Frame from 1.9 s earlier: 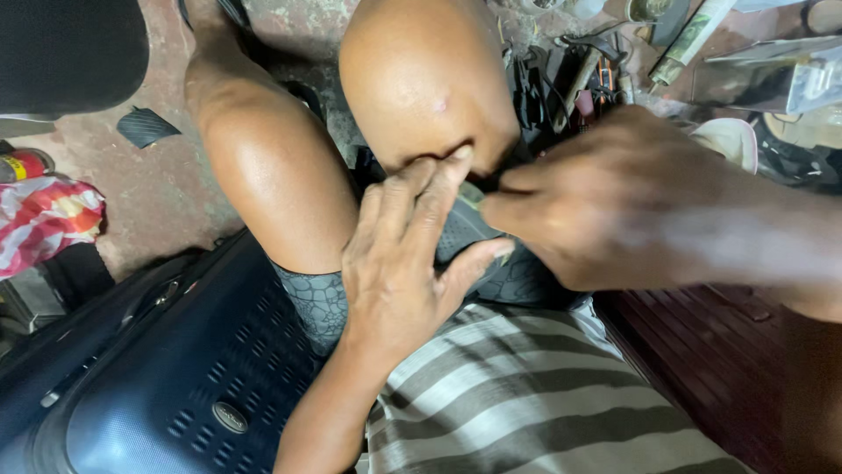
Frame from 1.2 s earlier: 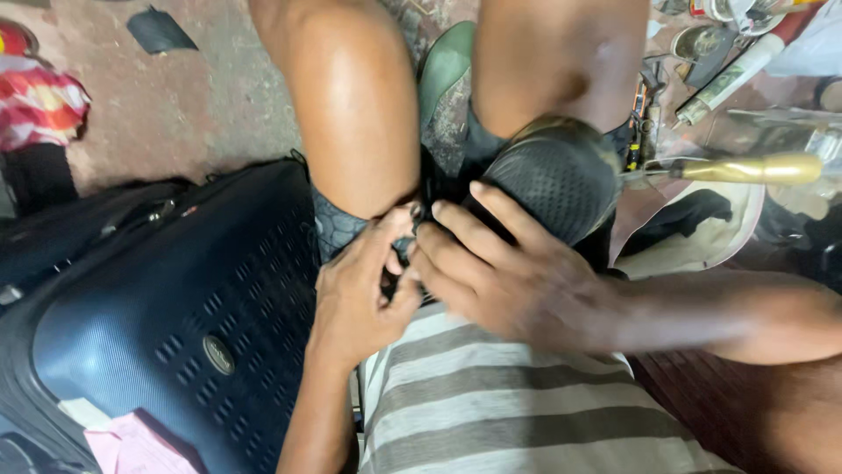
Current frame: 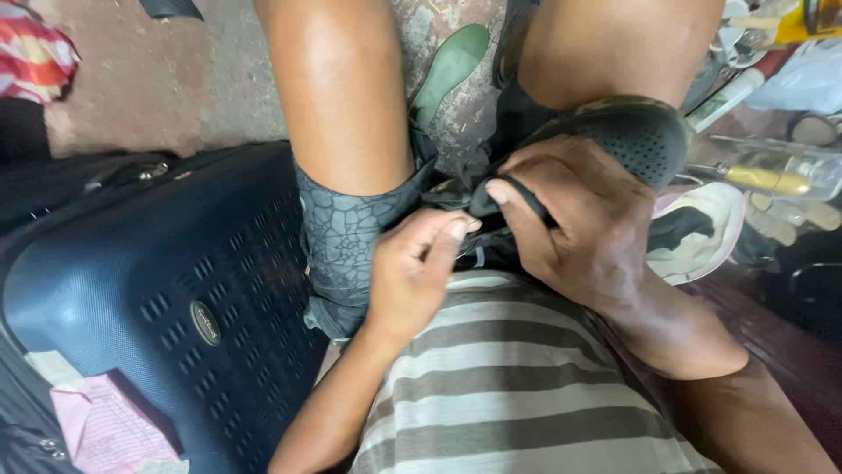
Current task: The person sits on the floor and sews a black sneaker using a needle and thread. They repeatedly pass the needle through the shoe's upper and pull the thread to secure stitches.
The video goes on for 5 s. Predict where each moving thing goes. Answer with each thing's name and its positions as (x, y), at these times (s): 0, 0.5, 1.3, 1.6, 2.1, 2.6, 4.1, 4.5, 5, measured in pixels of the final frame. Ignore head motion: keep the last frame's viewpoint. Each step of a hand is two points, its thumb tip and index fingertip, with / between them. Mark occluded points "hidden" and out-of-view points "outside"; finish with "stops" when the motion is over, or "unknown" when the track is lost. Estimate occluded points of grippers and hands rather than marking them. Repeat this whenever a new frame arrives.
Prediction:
black sneaker with camouflage sole: (559, 158) (573, 151) (465, 169) (456, 185) (452, 149) (458, 162) (436, 218) (459, 209) (624, 170)
sewing awl with golden handle: (756, 179) (756, 179) (756, 179) (679, 133) (682, 108) hidden hidden hidden hidden
left hand: (460, 222)/(470, 220) (486, 247)/(496, 245) (456, 254)/(468, 241) (415, 239)/(438, 224) (391, 202)/(407, 166) (410, 212)/(413, 160) (426, 253)/(436, 226) (451, 282)/(471, 253) (475, 160)/(463, 108)
right hand: (493, 177)/(510, 176) (489, 185)/(508, 183) (509, 266)/(524, 178) (651, 145)/(657, 120) (684, 121)/(689, 106) (649, 115)/(683, 95) (627, 129)/(626, 97) (590, 135)/(621, 95) (640, 152)/(645, 131)

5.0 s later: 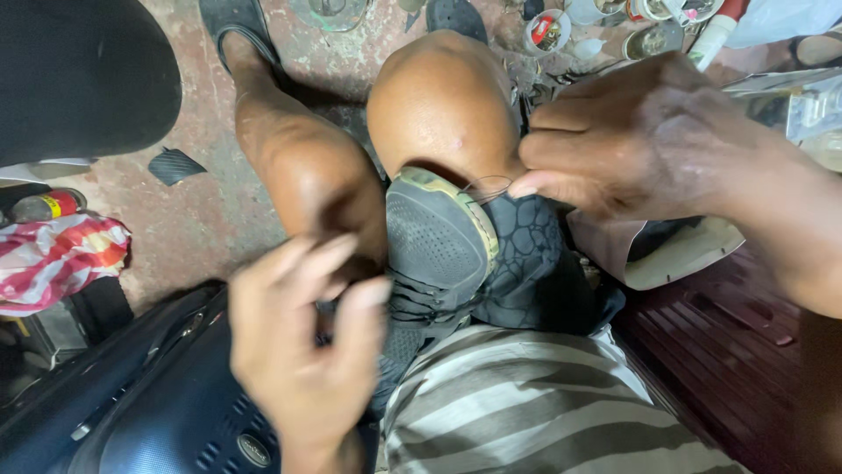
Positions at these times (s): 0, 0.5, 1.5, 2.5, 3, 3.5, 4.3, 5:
black sneaker with camouflage sole: (429, 270) (429, 270) (429, 270) (542, 256) (556, 237) (539, 232) (471, 251) (488, 238)
sewing awl with golden handle: hidden hidden (607, 132) (607, 155) (607, 163) (619, 219) (605, 181) (594, 149)
black thread: (492, 187) (503, 175) (479, 161) (540, 214) (601, 240) (593, 240) hidden hidden
left hand: (373, 278)/(340, 250) (498, 187)/(481, 177) (475, 183)/(460, 160) (580, 252)/(578, 122) (596, 250)/(581, 104) (583, 246)/(551, 100) (424, 347)/(395, 318) (381, 350)/(375, 387)
right hand: (559, 188)/(556, 168) (515, 199)/(535, 165) (536, 212)/(516, 137) (562, 190)/(561, 178) (645, 67)/(613, 71) (598, 202)/(589, 167) (523, 204)/(507, 141) (538, 199)/(537, 127)

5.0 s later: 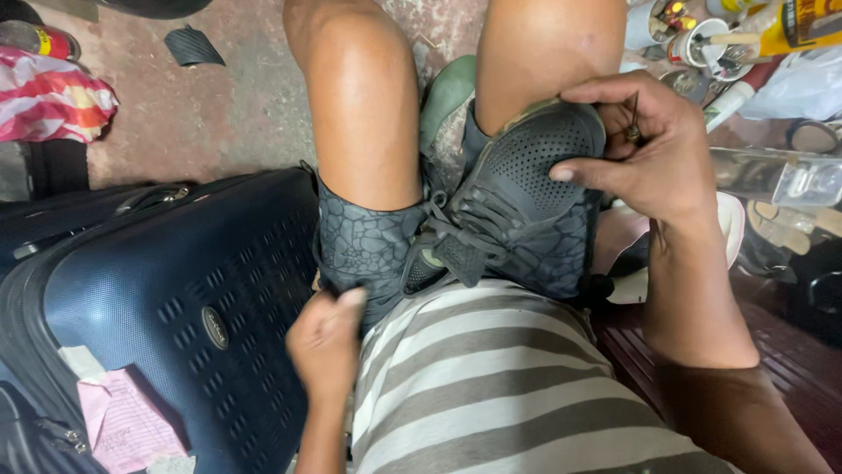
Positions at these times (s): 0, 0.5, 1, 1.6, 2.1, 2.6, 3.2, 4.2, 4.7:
black sneaker with camouflage sole: (507, 198) (511, 210) (498, 208) (501, 204) (493, 200) (495, 205) (497, 194) (461, 183) (435, 197)
sewing awl with golden handle: (633, 129) (642, 126) (628, 141) (632, 133) (616, 133) (616, 138) (617, 132) (511, 98) (459, 81)
left hand: (355, 302)/(337, 338) (307, 350)/(276, 334) (382, 294)/(357, 337) (342, 312)/(336, 315) (436, 270)/(430, 268) (362, 278)/(358, 309) (423, 272)/(402, 294) (393, 266)/(409, 253) (380, 291)/(385, 317)
right hand: (561, 175)/(581, 104) (573, 161)/(594, 88) (554, 172)/(576, 97) (562, 173)/(585, 90) (540, 168)/(560, 87) (548, 177)/(562, 101) (545, 163)/(560, 85) (471, 162)/(478, 44) (443, 153)/(443, 71)

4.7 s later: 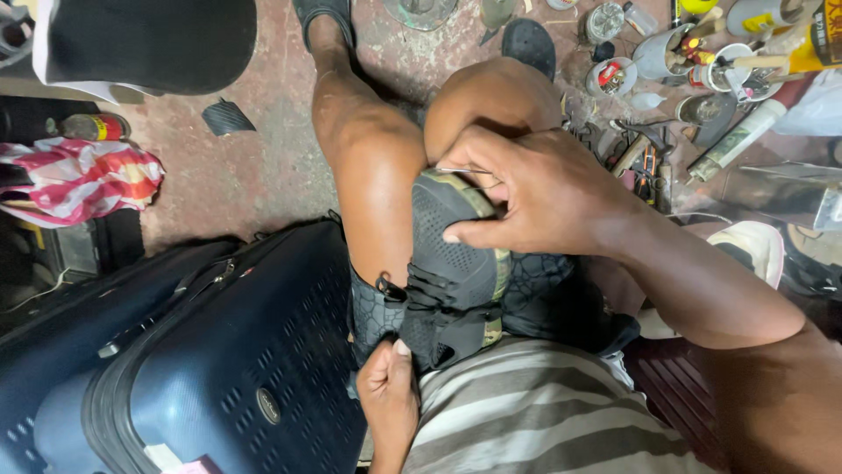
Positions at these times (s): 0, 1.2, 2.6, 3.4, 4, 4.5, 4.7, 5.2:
black sneaker with camouflage sole: (450, 276) (443, 264) (480, 305) (527, 312) (524, 309) (514, 319) (514, 316) (525, 313)
sewing awl with golden handle: (467, 172) (474, 111) (620, 212) (638, 316) (646, 286) hidden hidden hidden
black thread: hidden (427, 115) (505, 152) (504, 253) (439, 279) (441, 268) (442, 269) (454, 264)
left hand: (401, 342)/(407, 367) (464, 217)/(401, 153) (424, 287)/(345, 241) (566, 322)/(549, 248) (570, 332)/(540, 246) (570, 349)/(537, 257) (570, 347)/(535, 256) (578, 337)/(545, 252)
right hand: (456, 240)/(451, 163) (455, 105)/(473, 144) (608, 172)/(597, 210) (565, 312)/(573, 291) (600, 283)/(592, 269) (594, 325)/(564, 303) (599, 328)/(566, 301) (617, 339)/(570, 297)

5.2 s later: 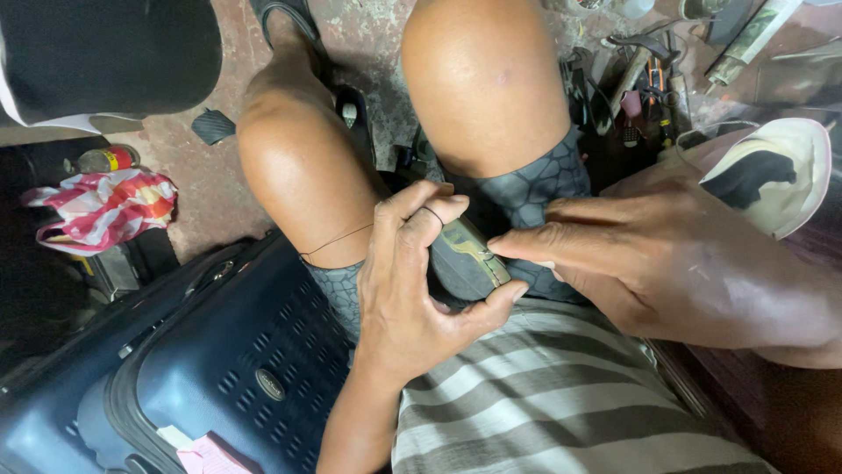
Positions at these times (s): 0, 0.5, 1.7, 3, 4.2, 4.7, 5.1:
black sneaker with camouflage sole: (463, 266) (480, 243) (486, 225) (496, 194) (469, 232) (475, 227) (483, 225)
black thread: (364, 228) (372, 218) (387, 276) hidden hidden hidden hidden
left hand: (520, 283)/(448, 199) (522, 256)/(476, 178) (422, 311)/(391, 266) (484, 245)/(484, 231) (389, 288)/(378, 264) (386, 297)/(375, 287) (358, 341)/(368, 337)
right hand: (567, 278)/(506, 242) (601, 249)/(529, 215) (451, 305)/(419, 287) unknown

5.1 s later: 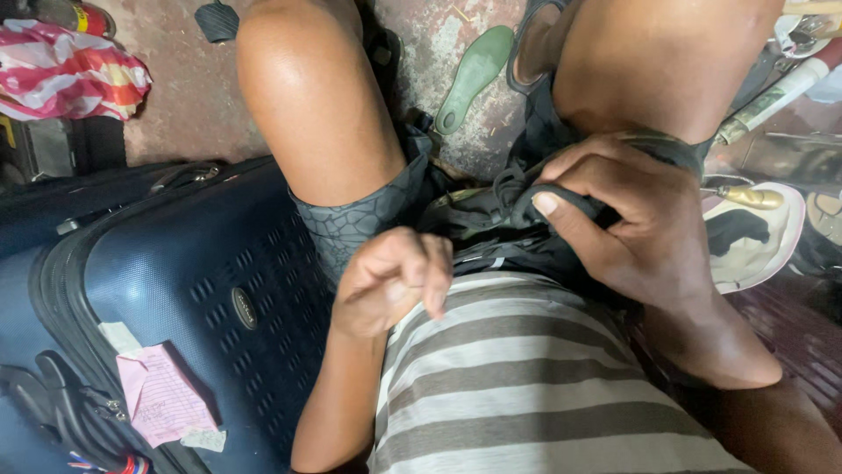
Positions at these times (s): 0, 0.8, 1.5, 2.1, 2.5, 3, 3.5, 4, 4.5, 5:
black sneaker with camouflage sole: (553, 198) (566, 179) (479, 205) (462, 178) (466, 178) (445, 187) (446, 188) (484, 182) (610, 70) hidden
sewing awl with golden handle: (745, 196) (745, 196) (745, 196) (675, 115) (623, 132) hidden hidden hidden hidden (823, 103)
black thread: hidden hidden hidden hidden hidden hidden hidden hidden (472, 145) (736, 95)
left hand: (404, 285)/(413, 284) (483, 235)/(485, 232) (454, 250)/(471, 230) (433, 238)/(445, 191) (432, 242)/(441, 174) (415, 231)/(423, 198) (414, 227)/(425, 204) (397, 247)/(419, 217) (645, 172)/(688, 109) (699, 110)/(738, 66)
right hand: (541, 195)/(554, 188) (517, 204)/(532, 204) (608, 213)/(646, 153) (678, 131)/(652, 111) (649, 146)/(636, 130) (630, 142)/(643, 133) (614, 145)/(638, 137) (676, 142)/(731, 136) (655, 182)/(726, 173) (724, 152)/(687, 117)

